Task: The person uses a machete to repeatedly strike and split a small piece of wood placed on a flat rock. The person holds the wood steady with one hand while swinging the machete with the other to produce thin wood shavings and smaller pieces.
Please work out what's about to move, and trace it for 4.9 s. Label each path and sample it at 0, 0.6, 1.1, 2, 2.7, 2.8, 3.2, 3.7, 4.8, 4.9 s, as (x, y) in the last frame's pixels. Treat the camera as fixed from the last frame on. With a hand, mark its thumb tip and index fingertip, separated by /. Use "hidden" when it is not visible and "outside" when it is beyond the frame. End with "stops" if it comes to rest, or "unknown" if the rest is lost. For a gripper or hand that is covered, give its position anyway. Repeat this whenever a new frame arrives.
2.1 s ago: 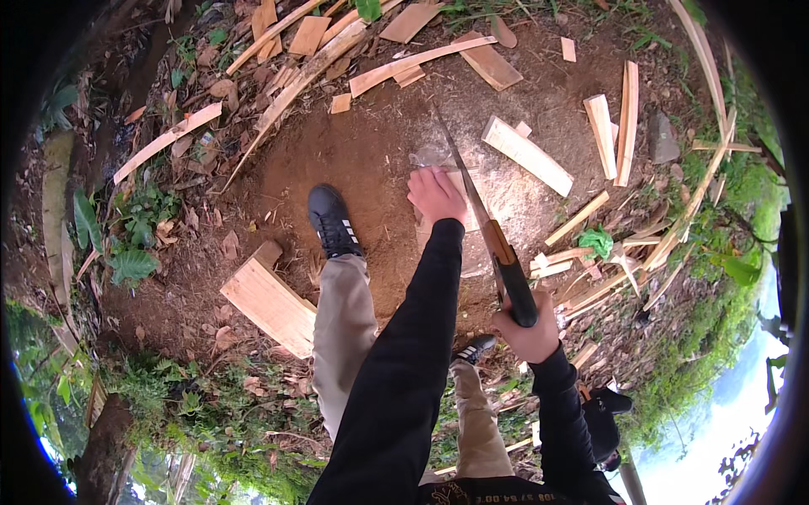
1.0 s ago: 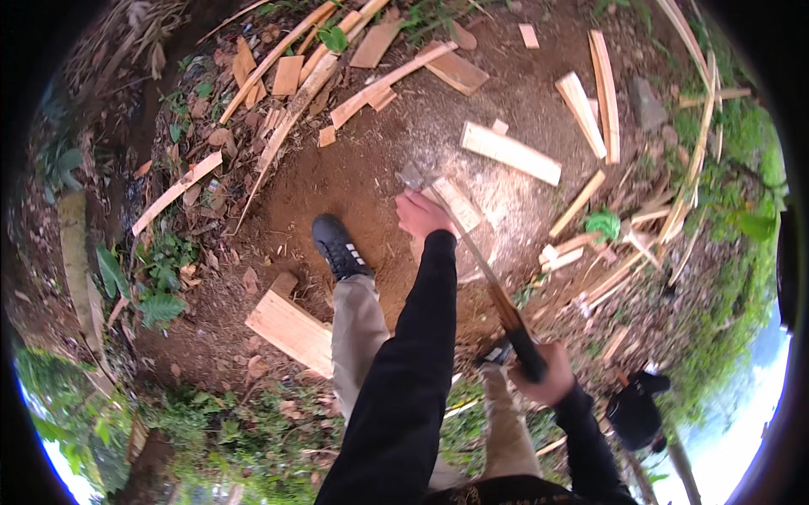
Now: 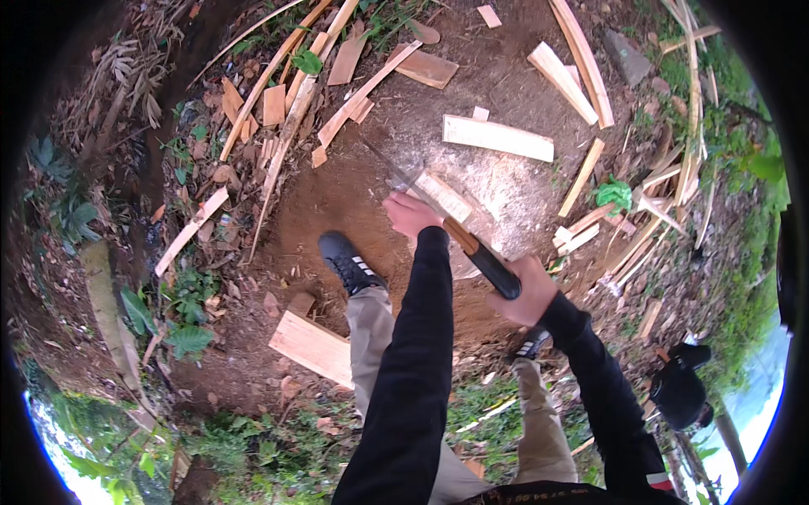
hand saw with wood and black handle: (445, 218) (499, 277) (457, 225) (514, 293) (519, 300) (523, 299) (505, 276) (457, 223) (436, 218) (458, 231)
right hand: (491, 295)/(509, 291) (534, 358)/(550, 366) (498, 306)/(515, 315) (541, 377)/(554, 383) (545, 377)/(553, 378) (544, 373)/(552, 374) (534, 352)/(546, 356) (501, 294)/(518, 300) (482, 287)/(497, 266) (513, 313)/(528, 296)

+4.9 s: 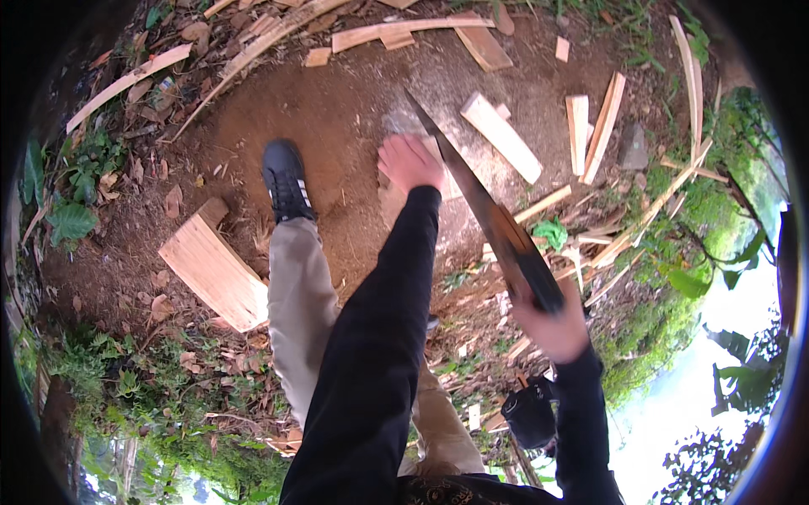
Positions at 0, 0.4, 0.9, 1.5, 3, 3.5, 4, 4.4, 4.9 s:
hand saw with wood and black handle: (485, 210) (503, 220) (507, 229) (516, 238) (523, 272) (473, 190) (517, 246) (483, 200) (499, 227)
left hand: (411, 135)/(411, 142) (421, 142)/(420, 143) (423, 147)/(419, 151) (415, 143)/(415, 148) (414, 143)/(412, 145) (416, 140)/(410, 140) (422, 145)/(416, 141) (425, 149)/(417, 144) (418, 145)/(411, 141)
right hand: (510, 308)/(527, 297) (535, 345)/(557, 332) (541, 363)/(553, 344) (547, 372)/(570, 349) (544, 391)/(562, 400) (509, 319)/(527, 321) (542, 361)/(550, 364) (501, 307)/(522, 319) (531, 354)/(543, 362)

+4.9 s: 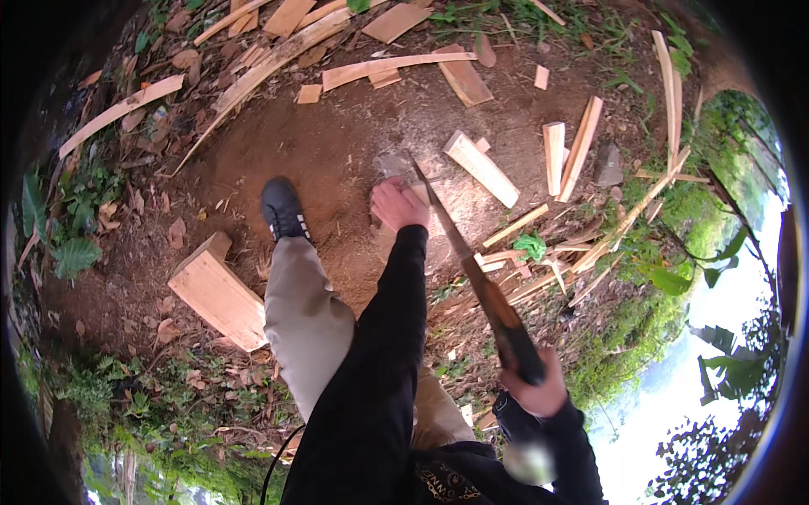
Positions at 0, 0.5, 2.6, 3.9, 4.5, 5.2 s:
hand saw with wood and black handle: (474, 273) (453, 234) (520, 367) (499, 377) (503, 368) (596, 438)
small pale wood block: (418, 207) (426, 209) (435, 198) (422, 251) (421, 250) (489, 459)
left hand: (405, 189)/(398, 184) (410, 190)/(402, 186) (441, 180)/(411, 175) (413, 248)/(407, 231) (409, 239)/(408, 219) (468, 480)/(463, 456)
right hand: (501, 372)/(511, 377) (468, 325)/(483, 322) (503, 416)/(505, 426) (482, 429)/(483, 430) (483, 424)/(486, 428) (544, 475)/(540, 474)

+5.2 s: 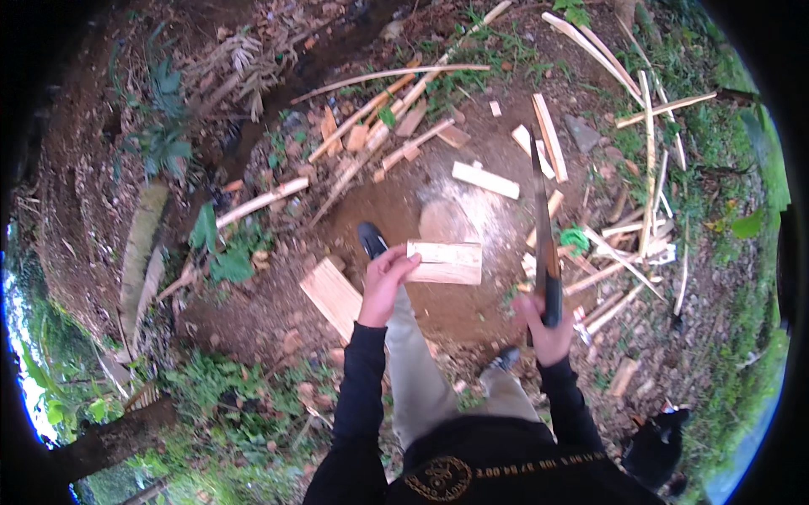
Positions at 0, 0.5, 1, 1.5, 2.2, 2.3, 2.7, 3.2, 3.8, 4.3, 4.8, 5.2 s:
hand saw with wood and black handle: (545, 235) (523, 272) (592, 313) (628, 368) (644, 370) (645, 369) (649, 360) (654, 344) (642, 333) (651, 334) (652, 331) (587, 286)
small pale wood block: (444, 263) (477, 349) (515, 406) (536, 420) (554, 420) (554, 420) (564, 411) (561, 382) (572, 378) (573, 382) (559, 376) (498, 326)
left hand: (414, 256)/(415, 247) (465, 330)/(456, 294) (496, 416)/(500, 412) (523, 417)/(529, 440) (516, 394)/(545, 408) (516, 395)/(549, 409) (522, 390)/(564, 400) (549, 398)/(552, 374) (563, 397)/(564, 372) (556, 410)/(556, 373) (553, 361)/(545, 331) (494, 323)/(493, 316)
right hand: (527, 302)/(530, 312) (510, 367)/(536, 370) (559, 386)/(562, 391) (559, 439)/(578, 443) (573, 436)/(595, 435) (573, 436)/(596, 435) (598, 417)/(604, 424) (604, 404)/(605, 416) (589, 398)/(602, 408) (589, 401)/(603, 407) (589, 397)/(607, 399) (543, 348)/(551, 360)

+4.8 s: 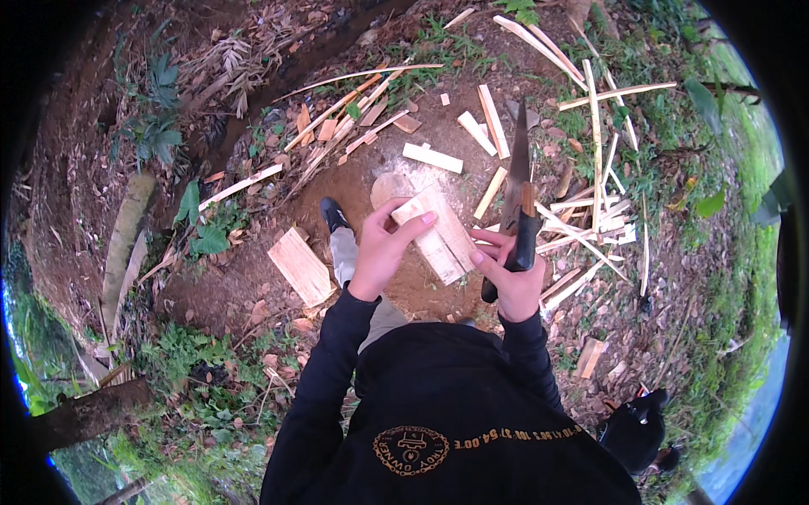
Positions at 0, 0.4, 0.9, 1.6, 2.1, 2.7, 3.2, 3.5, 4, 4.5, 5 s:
hand saw with wood and black handle: (521, 189) (482, 192) (462, 247) (438, 240) (433, 235) (409, 207) (412, 206) (414, 204) (421, 208) stops
small pale wood block: (437, 235) (414, 242) (385, 186) (389, 176) stops
left hand: (426, 216)/(423, 202) (408, 236)/(412, 237) (387, 182)/(380, 186) (388, 175)/(382, 162) (383, 176)/(379, 174) (379, 174)/(382, 178) stops
right hand: (474, 257)/(498, 264) (447, 247)/(458, 260) (452, 292)/(457, 300) (426, 275)/(433, 278) (424, 270)/(428, 268) (415, 235)/(417, 234) (421, 231)/(422, 228) (422, 229)/(424, 227) (428, 229)/(432, 229) stops

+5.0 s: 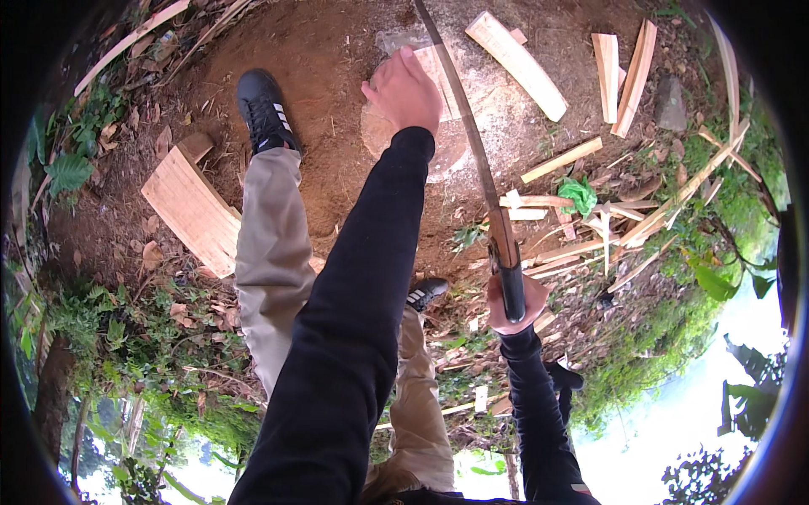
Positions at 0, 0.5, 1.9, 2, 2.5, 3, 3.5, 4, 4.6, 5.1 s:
hand saw with wood and black handle: (492, 199) (484, 186) (473, 173) (475, 172) (473, 179) (466, 194) (470, 197) (482, 210) (475, 205) (475, 201)
right hand: (495, 286)/(495, 283) (492, 269)/(490, 266) (478, 247)/(480, 243) (481, 246)/(483, 243) (478, 246)/(480, 248) (475, 264)/(478, 257) (477, 266)/(482, 263) (480, 268)/(483, 269) (475, 266)/(479, 260) (478, 258)/(482, 259)

